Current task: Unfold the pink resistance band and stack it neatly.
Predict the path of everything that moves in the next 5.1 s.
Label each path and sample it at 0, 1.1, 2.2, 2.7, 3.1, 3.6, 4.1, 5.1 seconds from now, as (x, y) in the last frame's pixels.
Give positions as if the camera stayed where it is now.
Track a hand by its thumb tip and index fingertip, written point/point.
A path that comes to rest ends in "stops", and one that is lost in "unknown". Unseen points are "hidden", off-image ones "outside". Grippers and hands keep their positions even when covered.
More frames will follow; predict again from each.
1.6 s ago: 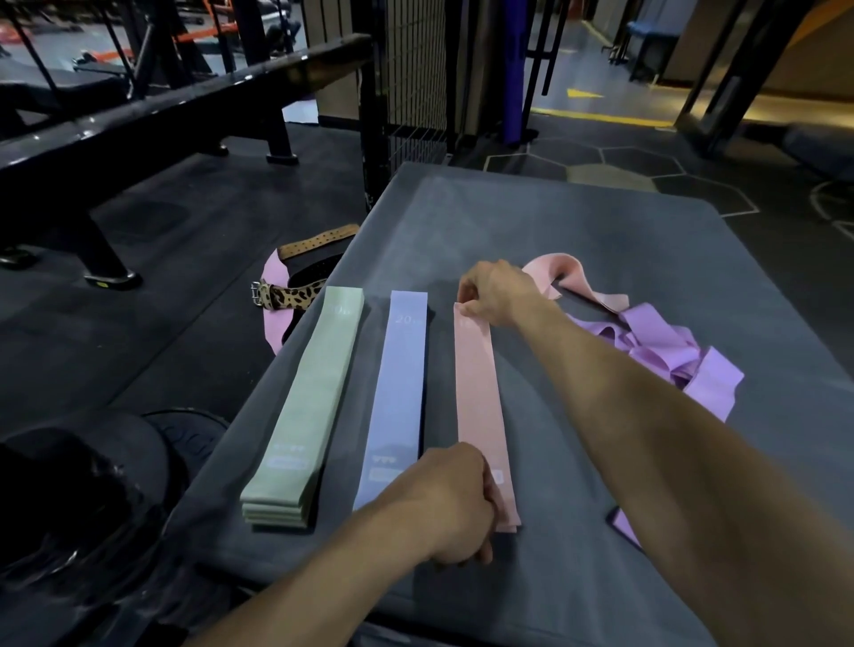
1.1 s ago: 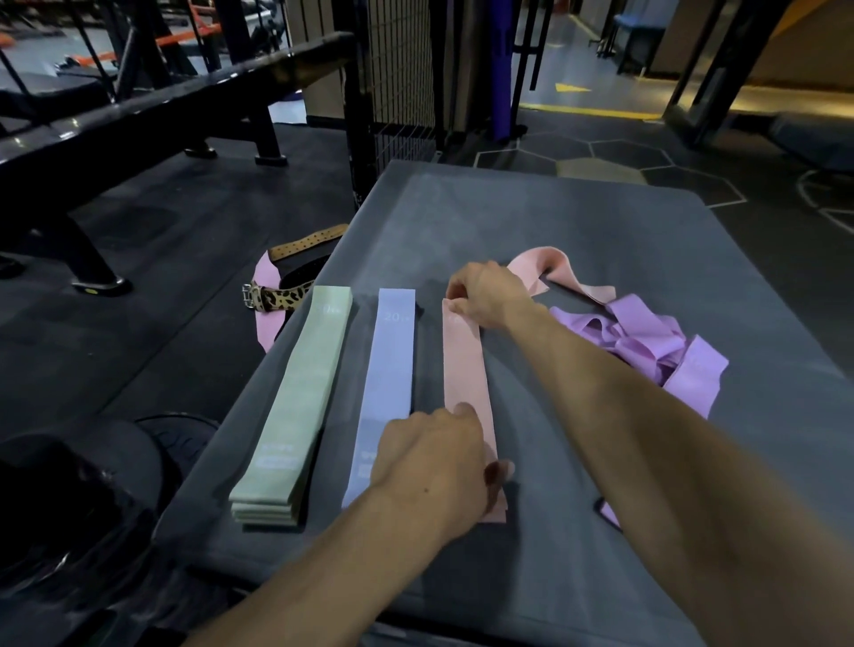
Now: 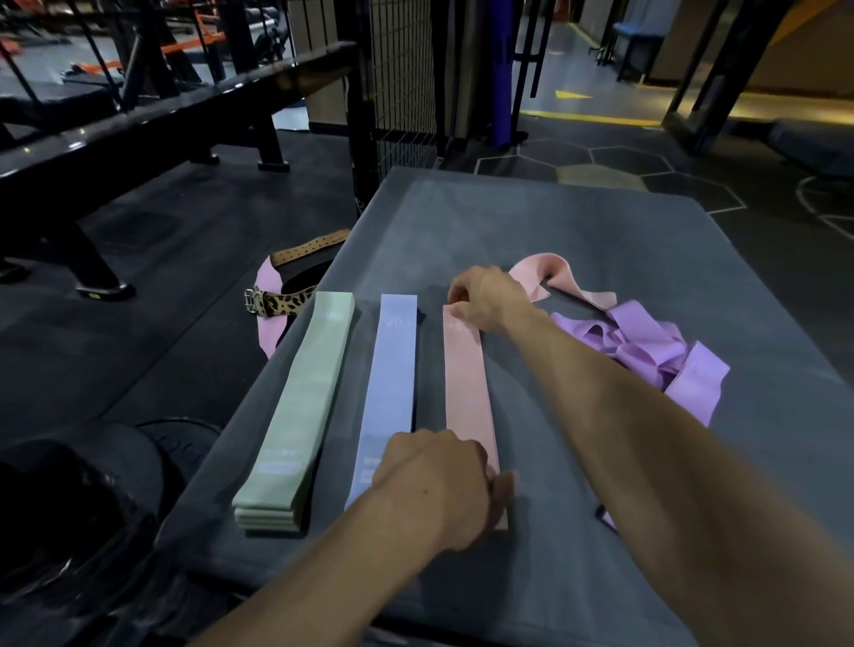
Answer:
pink resistance band: (468, 398) (495, 396) stops
pink resistance band: (558, 269) (538, 281) (610, 459) (679, 506) (659, 556) (648, 587) (656, 570) (592, 466)
left hand: (513, 467)/(465, 472) (498, 403)/(472, 422) (659, 430)/(719, 473) (695, 475)/(802, 463) (722, 524)/(765, 531) (736, 592)/(711, 580) (644, 625)/(591, 607) (448, 533)/(465, 559)
right hand: (452, 306)/(450, 304) (547, 268)/(540, 266) outside/(809, 333) (795, 397)/(734, 451) (804, 390)/(748, 390) (845, 364)/(776, 365) (833, 343)/(785, 352) (729, 344)/(716, 344)

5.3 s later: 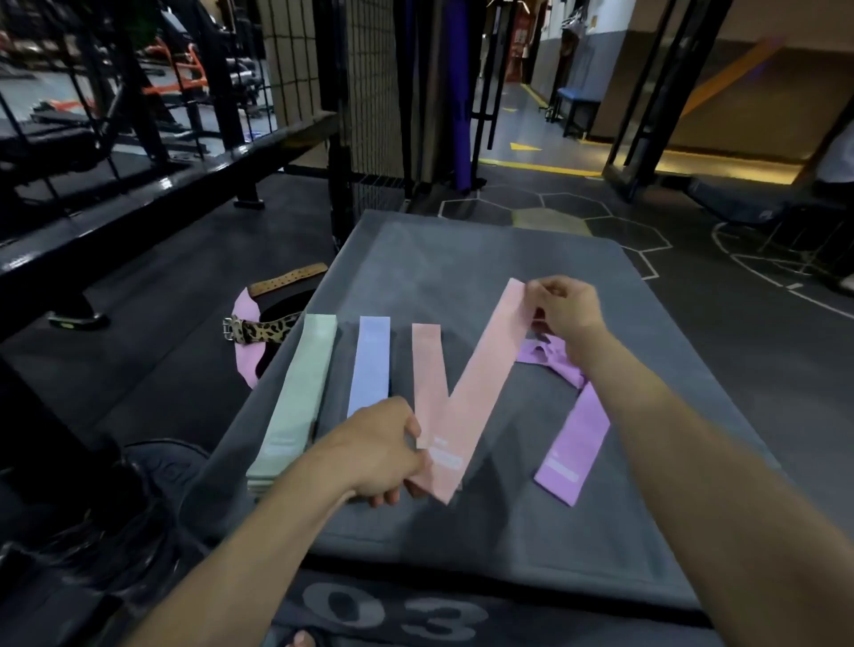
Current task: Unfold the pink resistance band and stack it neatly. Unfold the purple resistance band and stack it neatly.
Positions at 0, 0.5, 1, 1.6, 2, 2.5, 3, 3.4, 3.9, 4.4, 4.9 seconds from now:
pink resistance band: (479, 387) (421, 366) (425, 368) (427, 376) (430, 376) (432, 370) (434, 376) (447, 383) stops
purple resistance band: (536, 352) (536, 352) (536, 352) (536, 352) (536, 352) (536, 352) (536, 352) (536, 352) (548, 360) (663, 382) (686, 424)
left hand: (420, 456)/(420, 439) (418, 442)/(425, 437) (430, 445)/(427, 431) (412, 462)/(419, 442) (422, 460)/(424, 442) (466, 447)/(429, 429) (431, 452)/(427, 435) (446, 435)/(430, 434) (499, 436)/(465, 441) (535, 467)/(507, 470) (569, 389)/(550, 350)
right hand: (533, 293)/(526, 296) (437, 313)/(433, 317) (435, 319)/(431, 322) (430, 325)/(426, 327) (428, 324)/(427, 326) (428, 324)/(428, 327) (430, 321)/(428, 327) (497, 324)/(494, 320) (564, 361)/(562, 364) (656, 376)/(649, 372) (659, 307)/(648, 314)

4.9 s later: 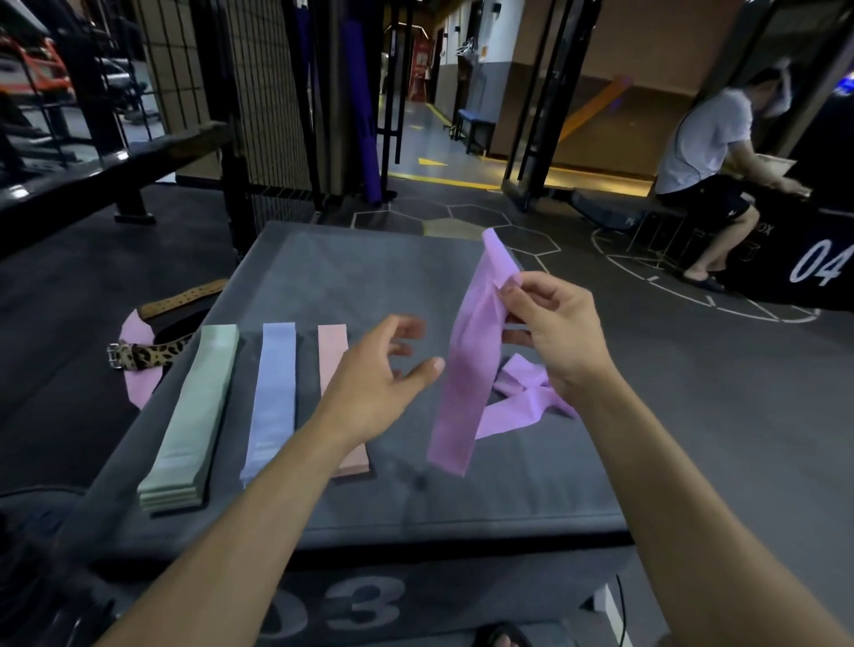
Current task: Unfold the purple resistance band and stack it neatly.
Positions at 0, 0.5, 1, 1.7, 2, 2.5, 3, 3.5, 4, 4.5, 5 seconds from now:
purple resistance band: (474, 347) (450, 356) (465, 368) (448, 423) (490, 373) (477, 405) (495, 387) (461, 361) (431, 365) (415, 371) (424, 372)
left hand: (443, 359)/(428, 329) (431, 358)/(445, 356) (458, 379)/(458, 366) (459, 406)/(465, 408) (401, 409)/(395, 404) (403, 343)/(401, 344) (472, 313)/(475, 309) (420, 246)/(422, 242) (395, 269)/(391, 268) (384, 321)/(386, 319) (386, 330)/(388, 329)
right hand: (503, 285)/(496, 291) (476, 310)/(461, 330) (501, 310)/(481, 320) (465, 387)/(470, 403) (512, 354)/(519, 374) (492, 435)/(518, 448) (485, 352)/(465, 340) (439, 372)/(432, 384) (431, 445)/(435, 454) (420, 443)/(429, 435) (437, 449)/(430, 439)

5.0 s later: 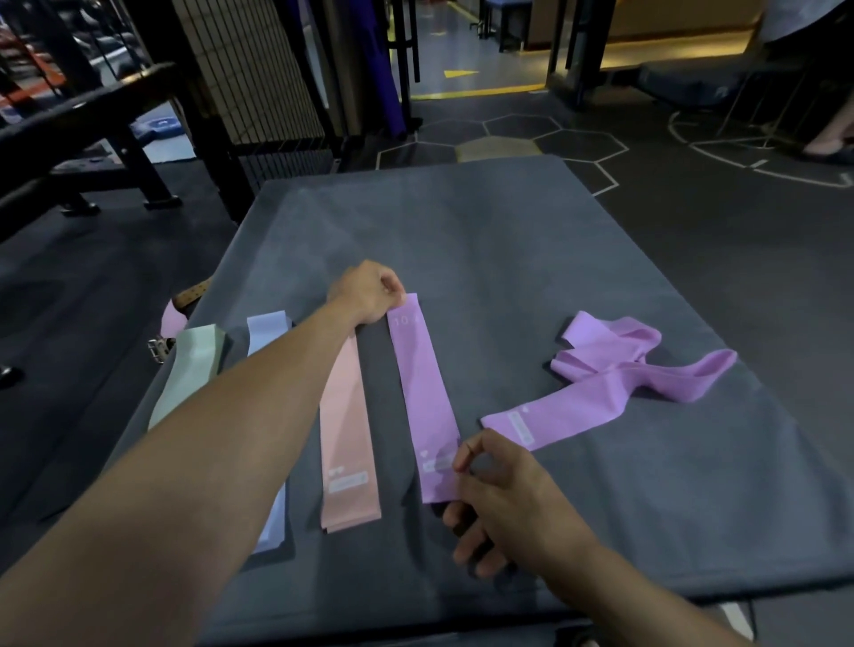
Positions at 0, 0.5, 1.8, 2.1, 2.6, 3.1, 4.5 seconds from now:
purple resistance band: (424, 394) (435, 388) (439, 409) (440, 411) (442, 400) stops
purple resistance band: (608, 390) (608, 390) (608, 390) (608, 390) (608, 390) (593, 413) (507, 361)
left hand: (400, 302)/(400, 302) (407, 293)/(406, 293) (411, 397)/(452, 376) (415, 421)/(464, 400) (471, 391)/(479, 375) (508, 433)/(493, 423) (419, 486)/(418, 472)
right hand: (469, 481)/(458, 469) (479, 471)/(473, 468) (464, 474)/(483, 461) (460, 485)/(456, 440) (513, 467)/(517, 435) (599, 455)/(591, 427) (600, 242)/(603, 239)

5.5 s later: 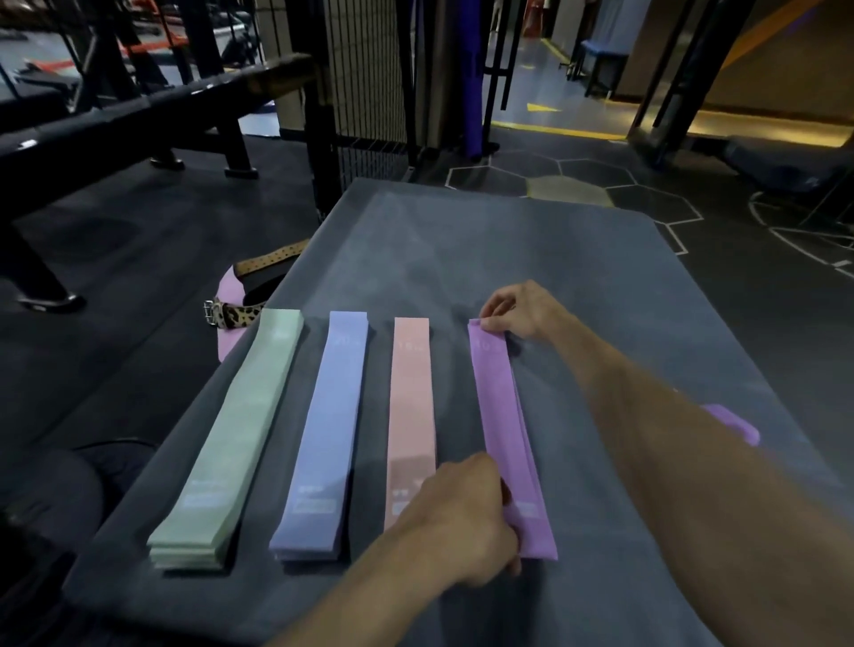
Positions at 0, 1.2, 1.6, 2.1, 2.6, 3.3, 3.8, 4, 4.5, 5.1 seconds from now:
purple resistance band: (504, 427) (507, 428) (512, 428) (519, 428) (546, 471) hidden hidden hidden hidden hidden
purple resistance band: (731, 423) (731, 423) (731, 423) (731, 423) (731, 423) (731, 423) (695, 449) (701, 454) (771, 600) outside
left hand: (511, 543)/(504, 502) (523, 543)/(514, 514) (517, 500)/(504, 483) (536, 540)/(531, 517) (551, 543)/(537, 527) (540, 538)/(554, 559) (546, 558)/(553, 570) (541, 545)/(557, 556) (724, 536)/(678, 413) outside/(731, 413)
right hand: (485, 328)/(485, 321) (486, 325)/(489, 326) (486, 324)/(488, 327) (489, 324)/(490, 325) (479, 370)/(474, 362) (737, 450)/(702, 420) (733, 477)/(698, 447) (727, 438)/(732, 462) outside outside

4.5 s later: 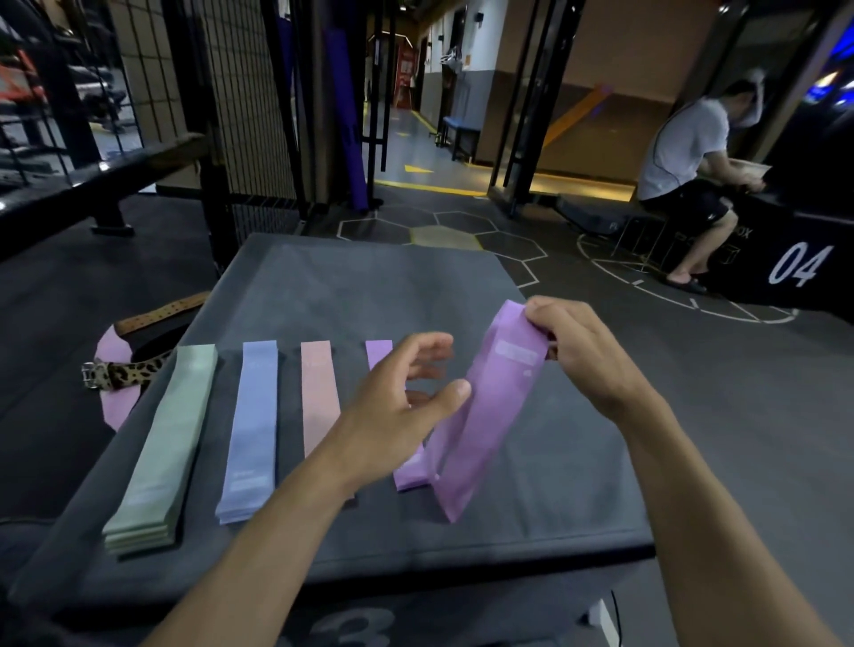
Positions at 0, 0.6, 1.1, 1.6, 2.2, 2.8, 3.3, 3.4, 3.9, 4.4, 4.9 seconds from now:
purple resistance band: (487, 404) (517, 408) (546, 435) (503, 448) (487, 478) (430, 457) (433, 452) (427, 449) (417, 441) (398, 447) (410, 391)
left hand: (471, 386)/(457, 343) (526, 407)/(481, 339) (491, 509)/(465, 514) (465, 449)/(459, 440) (437, 434)/(435, 408) (342, 339)/(351, 336) (335, 338)/(343, 335) (341, 317)/(354, 315) (331, 314)/(340, 311) (310, 326)/(316, 323) (372, 311)/(374, 309)
right hand: (528, 311)/(546, 343) (541, 280)/(528, 338) (611, 280)/(575, 317) (558, 424)/(568, 457) (454, 447)/(458, 452) (439, 496)/(428, 487) (451, 475)/(447, 495) (438, 486)/(434, 502) (418, 535)/(420, 500) (448, 497)/(455, 508) (421, 464)/(438, 456)

